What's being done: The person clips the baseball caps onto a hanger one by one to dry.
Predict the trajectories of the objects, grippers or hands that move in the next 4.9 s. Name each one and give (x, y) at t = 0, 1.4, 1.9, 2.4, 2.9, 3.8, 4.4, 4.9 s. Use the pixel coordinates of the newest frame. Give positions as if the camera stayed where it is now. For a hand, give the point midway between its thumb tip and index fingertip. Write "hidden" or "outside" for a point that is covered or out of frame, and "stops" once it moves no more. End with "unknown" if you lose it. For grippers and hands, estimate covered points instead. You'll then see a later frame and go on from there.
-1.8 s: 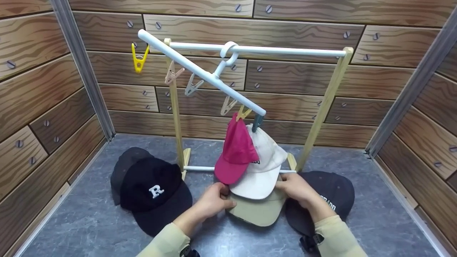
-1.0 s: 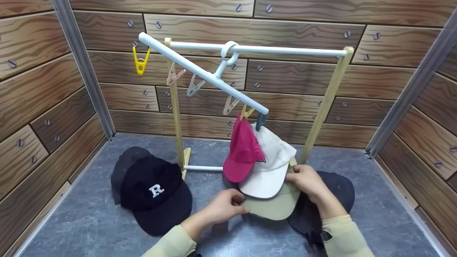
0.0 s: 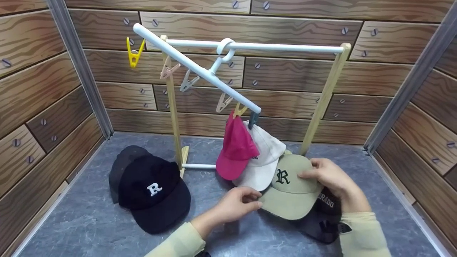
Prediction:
khaki baseball cap with black letter R: (291, 186) (279, 209) (263, 213) (255, 214) (249, 214) (248, 213) (246, 212) (244, 210)
left hand: (267, 202) (257, 187) (256, 188) (252, 187) (249, 183) (248, 182) (246, 178) (245, 175)
right hand: (303, 175) (294, 191) (276, 191) (264, 187) (260, 187) (257, 184) (258, 178) (257, 177)

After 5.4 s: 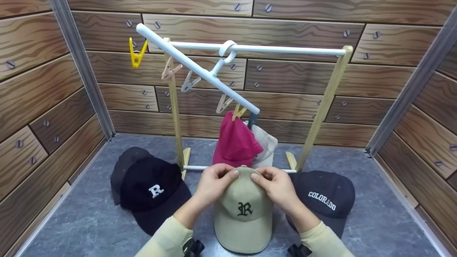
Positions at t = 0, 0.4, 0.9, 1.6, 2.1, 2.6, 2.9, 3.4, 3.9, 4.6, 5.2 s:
khaki baseball cap with black letter R: (243, 209) (240, 203) (237, 192) (228, 175) (220, 165) (217, 156) (217, 152) stops
left hand: (245, 175) (243, 170) (240, 161) (229, 145) (220, 135) (217, 126) (216, 121) stops
right hand: (257, 177) (256, 173) (253, 165) (243, 150) (234, 140) (231, 131) (230, 126) (229, 124) (228, 119) (227, 110) (229, 107)

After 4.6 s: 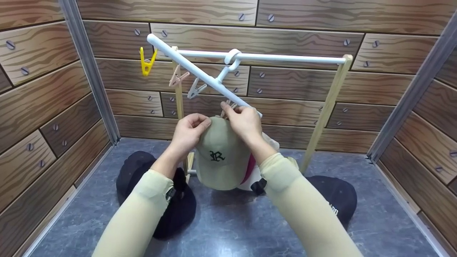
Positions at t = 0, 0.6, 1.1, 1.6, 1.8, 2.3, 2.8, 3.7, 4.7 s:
khaki baseball cap with black letter R: (221, 154) (221, 155) (221, 157) (223, 158) (224, 157) (226, 155) (228, 154) (230, 153) (233, 150)
pale blue hanger with colored clips: (216, 84) (217, 85) (219, 85) (222, 87) (223, 87) (225, 86) (227, 85) (228, 84) (231, 83)
left hand: (219, 126) (219, 127) (221, 129) (222, 130) (223, 129) (224, 127) (225, 125) (226, 123) (231, 129)

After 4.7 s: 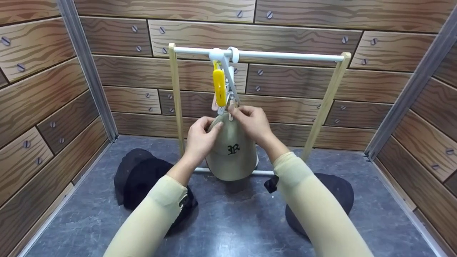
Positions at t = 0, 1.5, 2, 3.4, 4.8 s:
navy baseball cap with white letter R: (148, 182) (148, 182) (148, 182) (148, 182) (164, 196)
left hand: (228, 126) (216, 141) (211, 151) (196, 163) (160, 160)
right hand: (237, 115) (249, 139) (252, 151) (236, 165) (198, 173)

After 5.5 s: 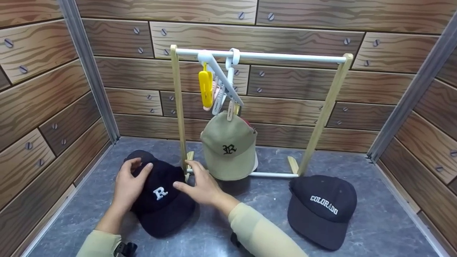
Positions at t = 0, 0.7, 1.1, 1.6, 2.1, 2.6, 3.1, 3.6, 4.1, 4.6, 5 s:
navy baseball cap with white letter R: (162, 198) (163, 198) (165, 200) (167, 203) (165, 208) (169, 210) (172, 210) (177, 210) (181, 209) (185, 204) (190, 198)
left hand: (155, 164) (160, 166) (164, 167) (168, 169) (170, 171) (171, 176) (169, 185) (169, 185) (172, 182) (177, 175) (181, 168)
right hand: (188, 173) (185, 171) (182, 171) (179, 174) (182, 181) (186, 183) (188, 183) (192, 181) (197, 180) (202, 175) (207, 168)

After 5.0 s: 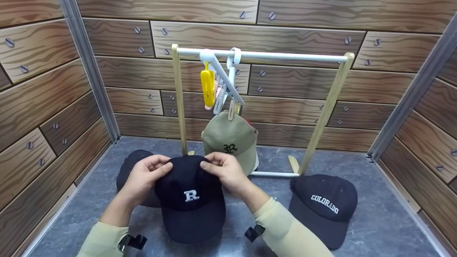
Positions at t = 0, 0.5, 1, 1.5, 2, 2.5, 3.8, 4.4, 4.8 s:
navy baseball cap with white letter R: (191, 198) (196, 188) (200, 181) (204, 175) (208, 169) (211, 165) stops
left hand: (183, 167) (187, 156) (190, 148) (196, 142) (200, 136) (203, 132) (205, 126) stops
right hand: (208, 167) (214, 157) (219, 150) (223, 144) (227, 138) (228, 134) (227, 126) (228, 110) (229, 104)

